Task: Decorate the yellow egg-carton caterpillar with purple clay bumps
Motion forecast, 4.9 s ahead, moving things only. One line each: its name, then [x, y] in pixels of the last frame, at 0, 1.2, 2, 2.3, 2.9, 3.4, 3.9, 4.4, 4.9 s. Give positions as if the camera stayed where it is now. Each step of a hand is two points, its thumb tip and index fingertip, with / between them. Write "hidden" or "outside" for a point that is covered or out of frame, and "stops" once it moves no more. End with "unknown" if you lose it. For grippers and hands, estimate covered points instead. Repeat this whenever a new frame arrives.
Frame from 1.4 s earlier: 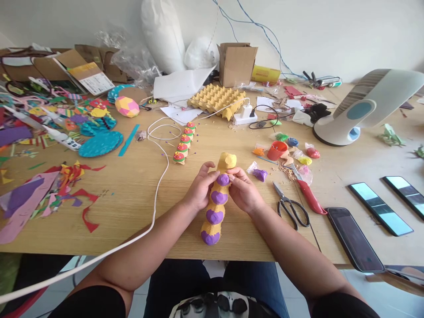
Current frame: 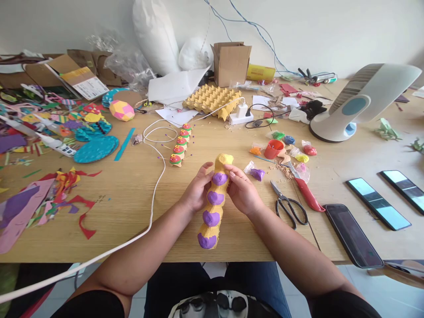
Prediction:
right hand: [229, 174]/[225, 167] [224, 175]/[227, 172] [223, 175]/[222, 170] [221, 179]/[220, 172] [223, 176]/[223, 171] [223, 178]/[222, 171] [223, 178]/[222, 171] [220, 179]/[220, 172] [222, 175]/[220, 169]

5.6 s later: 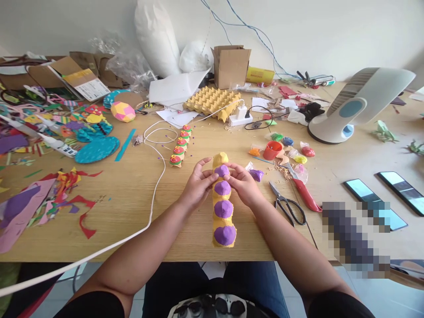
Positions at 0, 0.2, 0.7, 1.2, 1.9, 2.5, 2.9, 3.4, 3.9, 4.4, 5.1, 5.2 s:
left hand: [218, 174]/[210, 160] [219, 175]/[212, 160] [221, 178]/[213, 162] [218, 177]/[210, 168] [221, 177]/[210, 169] [220, 177]/[212, 168] [219, 177]/[212, 171] [218, 175]/[216, 170] [220, 175]/[213, 170] stops
right hand: [225, 176]/[224, 165] [224, 177]/[224, 166] [226, 174]/[224, 168] [229, 173]/[226, 169] [222, 183]/[223, 168] [229, 173]/[230, 168] [225, 177]/[230, 171] [228, 174]/[232, 173] [224, 177]/[233, 173] [223, 178]/[228, 175] stops

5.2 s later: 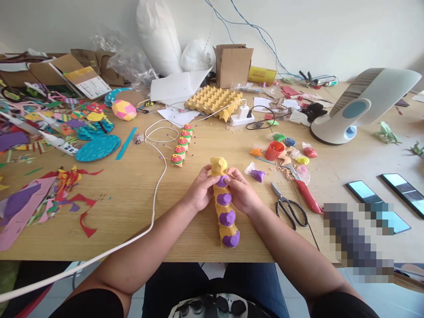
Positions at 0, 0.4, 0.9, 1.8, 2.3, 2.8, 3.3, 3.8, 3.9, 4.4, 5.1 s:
yellow egg-carton caterpillar with purple bumps: [225, 203] [226, 202] [225, 203] [222, 206] [225, 204] [224, 204] [224, 208] [219, 211] [217, 211] [221, 210] [223, 200]
left hand: [220, 176]/[215, 167] [216, 169]/[217, 165] [219, 174]/[215, 165] [222, 176]/[219, 167] [220, 173]/[219, 166] [220, 172]/[219, 166] [221, 174]/[220, 167] [221, 174]/[224, 168] [221, 174]/[223, 168] [221, 174]/[221, 166] [221, 173]/[218, 167]

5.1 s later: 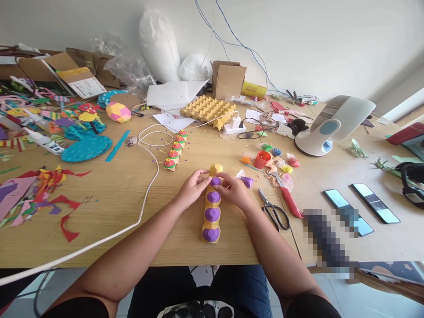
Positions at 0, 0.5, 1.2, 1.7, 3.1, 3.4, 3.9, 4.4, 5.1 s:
small bag of purple clay: [246, 181] [241, 179] [219, 181] [218, 182] [237, 178] stops
left hand: [212, 178]/[209, 172] [203, 171]/[202, 168] [215, 181]/[217, 180] [216, 184]/[219, 181] [202, 170]/[205, 170] [203, 170]/[206, 171] [210, 179]/[211, 179] [212, 178]/[216, 177] [211, 179]/[213, 184]
right hand: [214, 187]/[214, 177] [233, 180]/[242, 173] [214, 186]/[215, 172] [213, 189]/[213, 173] [231, 177]/[233, 177] [233, 177]/[234, 177] [224, 182]/[221, 179] [222, 178]/[228, 177] [218, 180]/[221, 178]

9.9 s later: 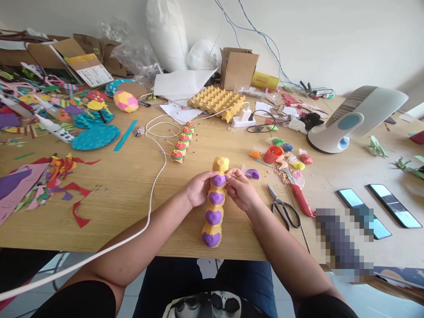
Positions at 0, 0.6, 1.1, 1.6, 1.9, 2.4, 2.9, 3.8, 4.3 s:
yellow egg-carton caterpillar with purple bumps: [215, 202] [214, 197] [214, 198] [218, 199] [220, 195] [223, 194] stops
right hand: [225, 175]/[230, 175] [227, 174]/[220, 172] [219, 180]/[216, 171] [220, 181]/[219, 173] [224, 177]/[223, 167] [224, 175]/[223, 168] [231, 171]/[230, 167] stops

